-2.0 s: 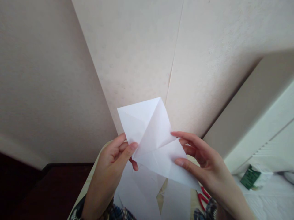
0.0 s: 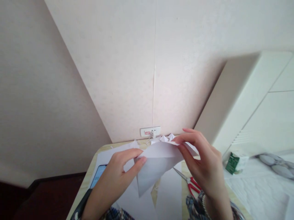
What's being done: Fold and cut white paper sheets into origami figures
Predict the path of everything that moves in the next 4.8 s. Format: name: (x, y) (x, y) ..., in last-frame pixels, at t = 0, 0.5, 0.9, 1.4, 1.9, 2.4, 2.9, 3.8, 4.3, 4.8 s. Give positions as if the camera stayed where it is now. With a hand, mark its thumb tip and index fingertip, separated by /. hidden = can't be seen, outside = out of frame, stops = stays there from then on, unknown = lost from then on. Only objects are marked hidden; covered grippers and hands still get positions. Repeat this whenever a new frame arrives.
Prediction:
creased white paper square: (158, 160) (153, 145) (152, 146) (153, 148) (154, 151) (156, 148) (153, 140) (155, 142) (157, 161) (161, 179)
left hand: (146, 154)/(146, 165) (133, 142)/(137, 148) (136, 143)/(137, 152) (134, 145)/(139, 157) (133, 144)/(131, 158) (138, 145)/(142, 142) (138, 144)/(139, 139) (134, 144)/(134, 138) (134, 146)/(135, 149) unknown
right hand: (178, 140)/(175, 143) (175, 135)/(166, 128) (161, 141)/(158, 145) (166, 139)/(167, 149) (165, 143)/(161, 136) (166, 140)/(162, 134) (167, 141)/(166, 138) (170, 141)/(167, 134) (174, 145)/(168, 144) (176, 144)/(168, 149)

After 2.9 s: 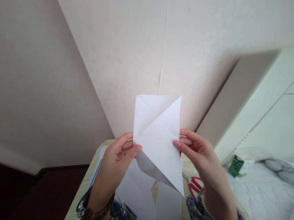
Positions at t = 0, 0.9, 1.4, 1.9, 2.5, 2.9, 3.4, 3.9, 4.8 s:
creased white paper square: (158, 139) (159, 141) (162, 161) (165, 179) (162, 159) (160, 166) (158, 164) (160, 170) (159, 162)
left hand: (143, 143)/(144, 137) (138, 142)/(138, 136) (138, 144)/(140, 147) unknown
right hand: (173, 141)/(171, 138) (175, 141)/(172, 134) (180, 145)/(174, 144) (181, 145)/(173, 149) (183, 140)/(170, 143) (160, 151)/(158, 149) (165, 147)/(166, 146) (165, 148)/(170, 154) (172, 142)/(175, 147)

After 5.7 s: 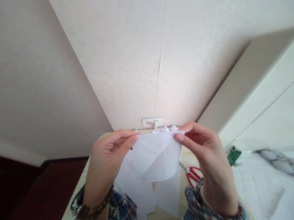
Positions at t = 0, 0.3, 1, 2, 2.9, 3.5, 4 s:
creased white paper square: (158, 156) (158, 159) (161, 171) (155, 161) (153, 163) (153, 169) (157, 167)
left hand: (136, 135)/(139, 138) (135, 137)/(139, 140) (143, 146)/(145, 153) (144, 144)/(148, 149) (148, 144)/(151, 148) (146, 143)/(150, 149) (143, 145)/(146, 149)
right hand: (173, 134)/(180, 140) (173, 133)/(179, 140) (172, 132)/(175, 145) (158, 140)/(159, 146) (157, 144)/(158, 153) (163, 143)/(161, 152) (165, 139)/(164, 146)

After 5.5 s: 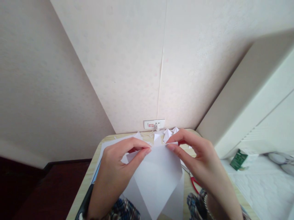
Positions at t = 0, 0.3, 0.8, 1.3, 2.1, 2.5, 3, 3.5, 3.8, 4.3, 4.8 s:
creased white paper square: (155, 174) (154, 177) (157, 176) (153, 170) (155, 158) (150, 148) (151, 143) (160, 158) (158, 163) (158, 159) (158, 160)
left hand: (147, 146)/(151, 152) (151, 150)/(156, 155) (150, 149)/(153, 154) (139, 138)/(140, 144) (153, 148)/(148, 137) (145, 140)/(138, 131) (143, 138)/(127, 117) (151, 151)/(152, 148) (152, 148)/(152, 156) (152, 150)/(150, 156) (154, 150)/(150, 156)
right hand: (168, 143)/(169, 149) (165, 146)/(166, 157) (166, 142)/(166, 148) (167, 139)/(165, 147) (169, 138)/(168, 139) (169, 141)/(173, 150) (169, 138)/(170, 146) (166, 140)/(168, 140) (162, 144)/(163, 147) (164, 144)/(166, 153) (166, 144)/(167, 154)

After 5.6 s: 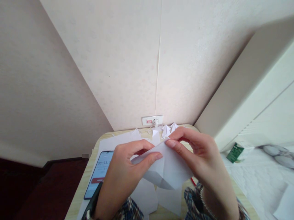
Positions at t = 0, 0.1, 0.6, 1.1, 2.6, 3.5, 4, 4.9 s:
creased white paper square: (164, 166) (164, 166) (163, 162) (164, 161) (151, 162) (155, 163) (159, 165) (159, 175)
left hand: (158, 151)/(157, 162) (158, 151)/(157, 162) (155, 147)/(158, 153) (147, 144)/(150, 148) (132, 137)/(138, 132) (152, 146)/(148, 123) (155, 146)/(156, 137) (157, 148)/(157, 158)
right hand: (164, 139)/(167, 149) (164, 139)/(168, 150) (169, 136)/(173, 146) (177, 133)/(181, 143) (173, 140)/(177, 150) (172, 142)/(171, 151) (164, 143)/(168, 155) (160, 145)/(161, 150)

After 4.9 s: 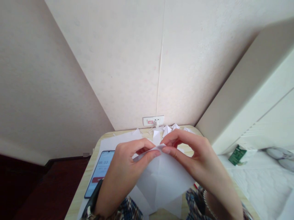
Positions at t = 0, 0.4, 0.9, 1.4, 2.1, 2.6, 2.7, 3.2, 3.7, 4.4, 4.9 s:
creased white paper square: (160, 176) (160, 179) (157, 175) (158, 167) (169, 163) (176, 157) (177, 157) (155, 148) (163, 175) (153, 157) (159, 161)
left hand: (158, 148)/(158, 159) (160, 151)/(160, 160) (156, 150)/(158, 156) (155, 148)/(159, 153) (152, 147)/(155, 154) (145, 145)/(148, 151) (143, 145)/(145, 151) (128, 133)/(132, 134) (148, 137)/(150, 141) (163, 156)/(161, 143) (150, 143)/(152, 148)
right hand: (161, 145)/(163, 150) (162, 144)/(164, 155) (162, 143)/(162, 150) (161, 143)/(162, 150) (179, 138)/(180, 145) (197, 131)/(199, 138) (200, 130)/(201, 137) (180, 141)/(183, 149) (165, 152)/(156, 153) (170, 136)/(169, 141) (164, 141)/(164, 144)

